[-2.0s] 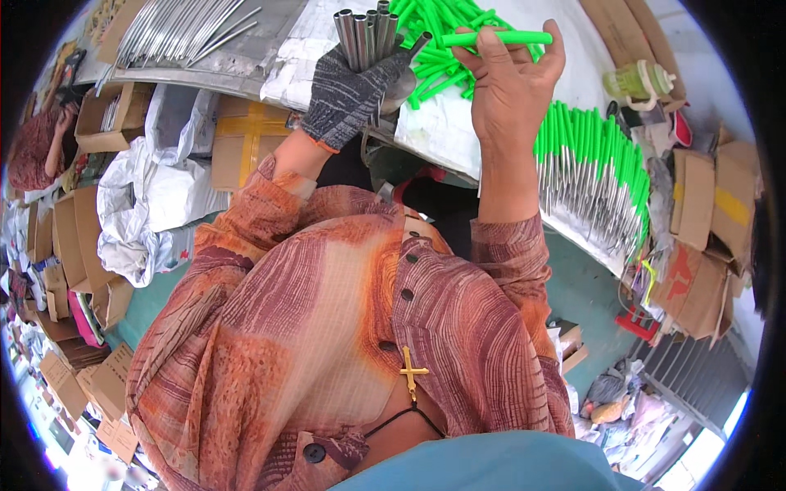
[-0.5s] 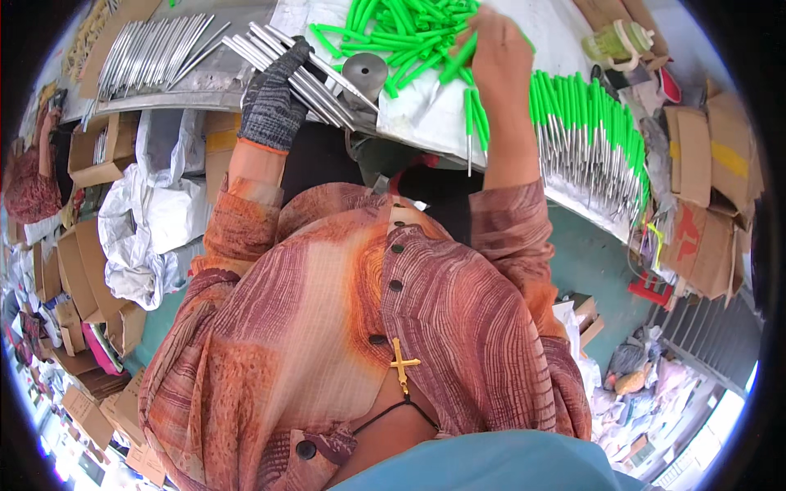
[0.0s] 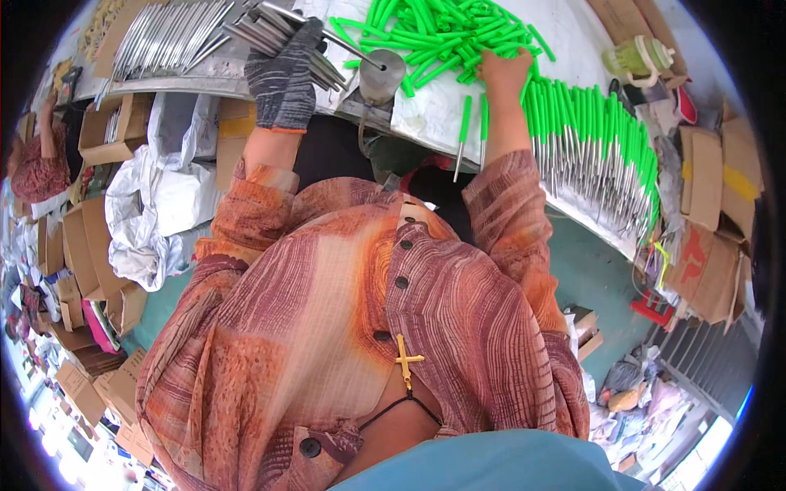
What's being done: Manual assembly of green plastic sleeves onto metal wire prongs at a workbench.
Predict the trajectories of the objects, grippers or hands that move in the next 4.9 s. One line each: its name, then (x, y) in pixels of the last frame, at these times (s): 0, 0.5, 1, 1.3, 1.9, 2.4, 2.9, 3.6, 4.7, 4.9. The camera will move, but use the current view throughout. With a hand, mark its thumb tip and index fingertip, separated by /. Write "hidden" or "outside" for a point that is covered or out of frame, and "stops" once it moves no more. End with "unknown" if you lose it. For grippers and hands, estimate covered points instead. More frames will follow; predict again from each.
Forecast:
bundle of metal tubes: (292, 44) (331, 38) (333, 42) (333, 67) (296, 78) (271, 57) (333, 38) (331, 38) (257, 56) (275, 52)
green plastic sleeve: hidden (458, 12) outside (371, 25) (459, 54) (469, 112) stops
green plastic sleeve: hidden hidden hidden hidden hidden hidden (447, 37) (397, 10) hidden hidden
left hand: (307, 35)/(298, 30) (374, 52)/(368, 38) (372, 52)/(371, 41) (353, 47)/(360, 42) (287, 45)/(295, 42) (289, 37)/(282, 32) (376, 54)/(368, 41) (370, 55)/(367, 43) (272, 32)/(270, 30) (294, 28)/(287, 24)
right hand: (476, 46)/(510, 45) (465, 14)/outside (401, 12)/outside outside/(372, 10) (475, 8)/(461, 18) (472, 68)/(476, 58) (472, 52)/(473, 39) outside (460, 64)/(467, 60) (467, 69)/(472, 61)

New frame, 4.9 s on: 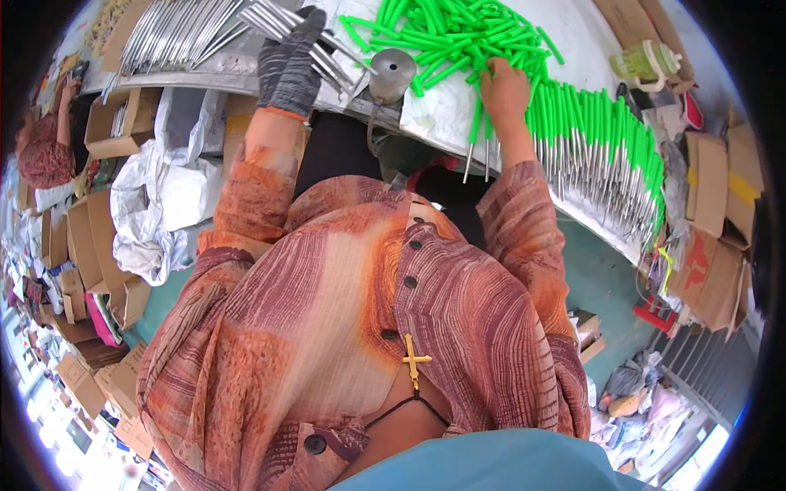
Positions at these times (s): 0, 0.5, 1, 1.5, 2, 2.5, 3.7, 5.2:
bundle of metal tubes: (298, 43) (377, 35) (352, 31) (351, 69) (312, 71) (309, 59) (354, 40) (358, 39)
green plastic sleeve: hidden (497, 49) (473, 13) (399, 43) (463, 52) (454, 103) stops
left hand: (319, 21)/(312, 16) (400, 48)/(385, 30) (396, 50)/(392, 38) (349, 34)/(363, 34) (317, 43)/(324, 36) (308, 37)/(305, 25) (390, 49)/(394, 41) (397, 54)/(397, 44)
right hand: (486, 74)/(492, 66) (516, 57)/(526, 45) (483, 11)/outside (405, 9)/(387, 27) (488, 10)/(487, 15) (533, 71)/(546, 70) (428, 4)/outside outside

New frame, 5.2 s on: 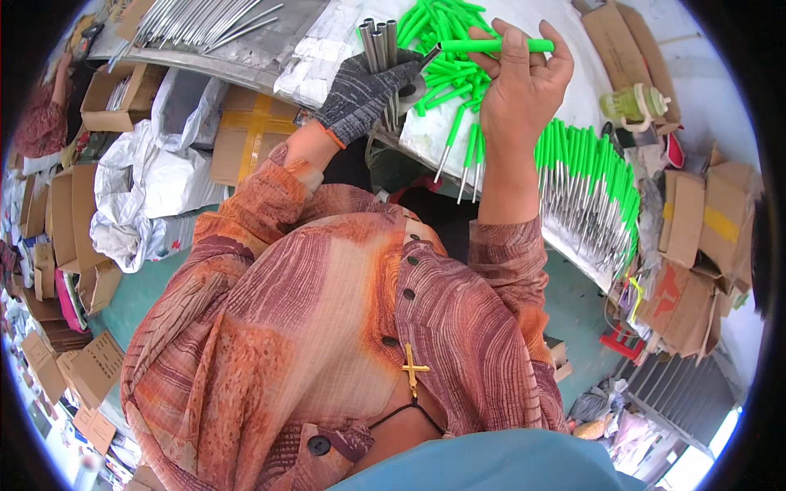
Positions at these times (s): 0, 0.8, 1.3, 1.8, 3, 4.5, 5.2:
bundle of metal tubes: (381, 52) (336, 68) (315, 59) (351, 37) (370, 50) (388, 56) (384, 56)
green plastic sleeve: (496, 45) (423, 70) (489, 133) (489, 133) hidden hidden hidden
green plastic sleeve: hidden hidden hidden (519, 92) (435, 49) hidden hidden
green plastic sleeve: hidden hidden hidden hidden hidden (507, 56) (498, 38)
left hand: (414, 72)/(414, 63) (352, 43)/(357, 38) (336, 51)/(335, 32) (386, 41)/(379, 20) (402, 70)/(408, 59) (414, 72)/(419, 58) (415, 75)/(420, 61)
right hand: (516, 31)/(536, 26) (436, 37)/(426, 43) (505, 104)/(525, 106) (520, 94)/(521, 87) (451, 20)/(444, 22) (511, 52)/(544, 47) (498, 31)/(539, 13)

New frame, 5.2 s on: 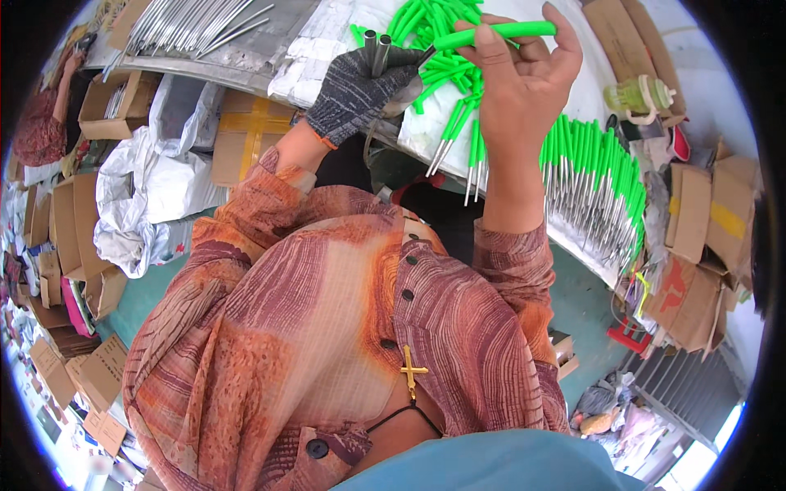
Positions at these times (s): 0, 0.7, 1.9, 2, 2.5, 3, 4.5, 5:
bundle of metal tubes: (377, 55) (335, 72) (395, 56) (396, 59) (399, 61) (334, 65) (394, 64) hidden
green plastic sleeve: (494, 33) (411, 68) hidden hidden hidden hidden hidden hidden
green plastic sleeve: hidden hidden (489, 50) (501, 44) (439, 26) (413, 68) hidden hidden
green plastic sleeve: hidden hidden hidden hidden hidden hidden (500, 41) (431, 46)
left hand: (410, 74)/(415, 58) (333, 34)/(364, 45) (412, 62)/(416, 42) (404, 66)/(411, 51) (398, 75)/(407, 59) (353, 39)/(371, 38) (400, 68)/(408, 55) (394, 68)/(405, 57)
right hand: (493, 26)/(537, 5) (425, 36)/(409, 46) (486, 50)/(499, 42) (502, 42)/(527, 35) (453, 30)/(460, 9) (422, 34)/(405, 46) (489, 37)/(537, 29) (427, 23)/outside

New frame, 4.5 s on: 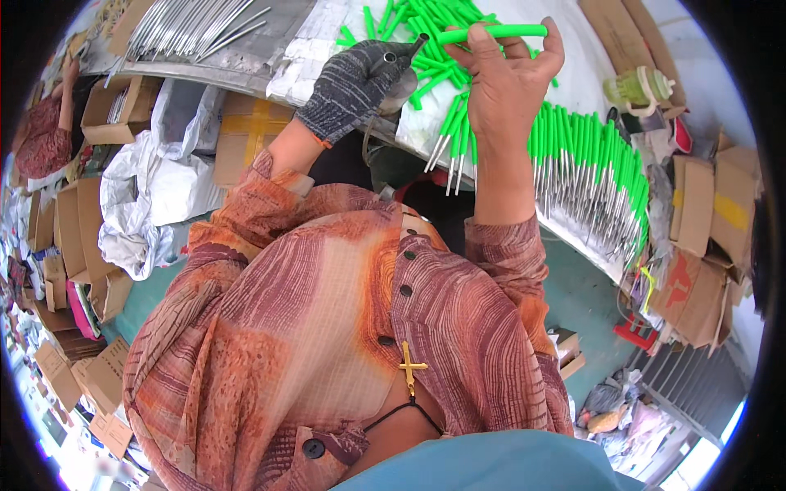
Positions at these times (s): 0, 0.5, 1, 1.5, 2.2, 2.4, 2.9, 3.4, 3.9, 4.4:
green plastic sleeve: (491, 33) (421, 40) (436, 55) hidden hidden hidden hidden hidden hidden hidden
single metal tube: hidden (357, 50) (322, 60) (309, 63) (284, 66) (293, 62) (284, 67) (293, 62) (295, 67) (293, 73)
bunch of green-sleeved metal tubes: hidden hidden hidden (463, 141) (515, 145) (529, 148) (621, 170) (634, 183) hidden hidden
green-sleeved metal tube: hidden hidden hidden hidden (551, 148) (551, 148) (551, 148) (551, 148) (526, 124) hidden
left hand: (395, 65)/(403, 52) (388, 65)/(399, 54) (330, 24)/(360, 36) (311, 24)/(342, 35) (279, 30)/(306, 35) (289, 28)/(315, 34) (280, 29)/(304, 35) (288, 26)/(316, 37) (289, 28)/(320, 41) (275, 34)/(308, 44)
right hand: (479, 29)/(529, 20) (414, 17)/outside (472, 27)/(456, 29) (456, 122)/(492, 127) (500, 154)/(533, 133) (512, 150)/(534, 133) (605, 167)/(623, 163) (624, 173)/(644, 176) (468, 128)/(482, 132) (514, 165)/(520, 160)

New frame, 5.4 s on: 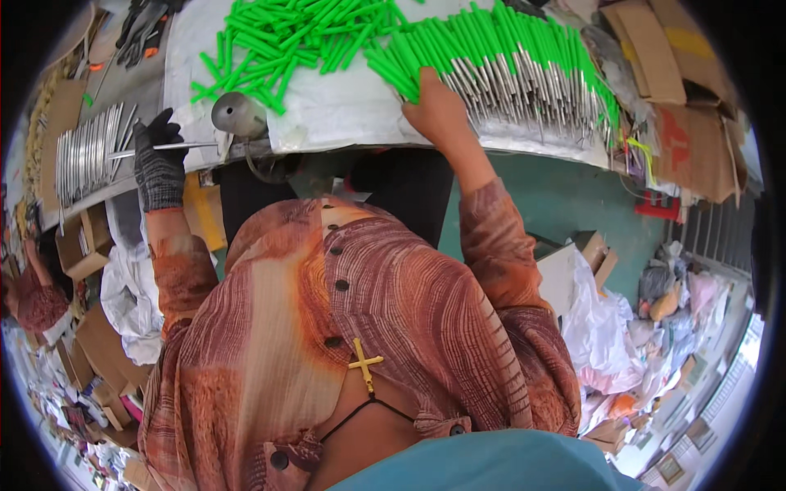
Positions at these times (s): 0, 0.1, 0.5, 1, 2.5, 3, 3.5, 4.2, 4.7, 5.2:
green plastic sleeve: hidden hidden hidden hidden hidden (298, 87) (252, 52) (171, 109) (198, 105) (374, 81)
single metal tube: (165, 147) (167, 152) (157, 164) (160, 153) (172, 125) (220, 88) (223, 88) (196, 127) (192, 132) (383, 143)
bunch of green-sleeved metal tubes: (420, 96) (453, 87) (594, 61) hidden hidden hidden hidden hidden hidden hidden
left hand: (137, 129)/(168, 116) (136, 131)/(166, 118) (134, 138)/(162, 124) (128, 134)/(166, 116) (158, 106)/(176, 93) (233, 92)/(221, 77) (212, 107)/(219, 92) (202, 116)/(210, 98) (141, 135)/(99, 129) (121, 136)/(103, 129)
right hand: (412, 101)/(424, 86) (440, 87)/(459, 67) (584, 62)/(599, 66) (419, 11)/outside (344, 78)/(343, 76) (324, 77)/(325, 63) (273, 35)/(293, 5) (159, 89)/(165, 96) (196, 99)/(191, 81) (369, 95)/(382, 72)

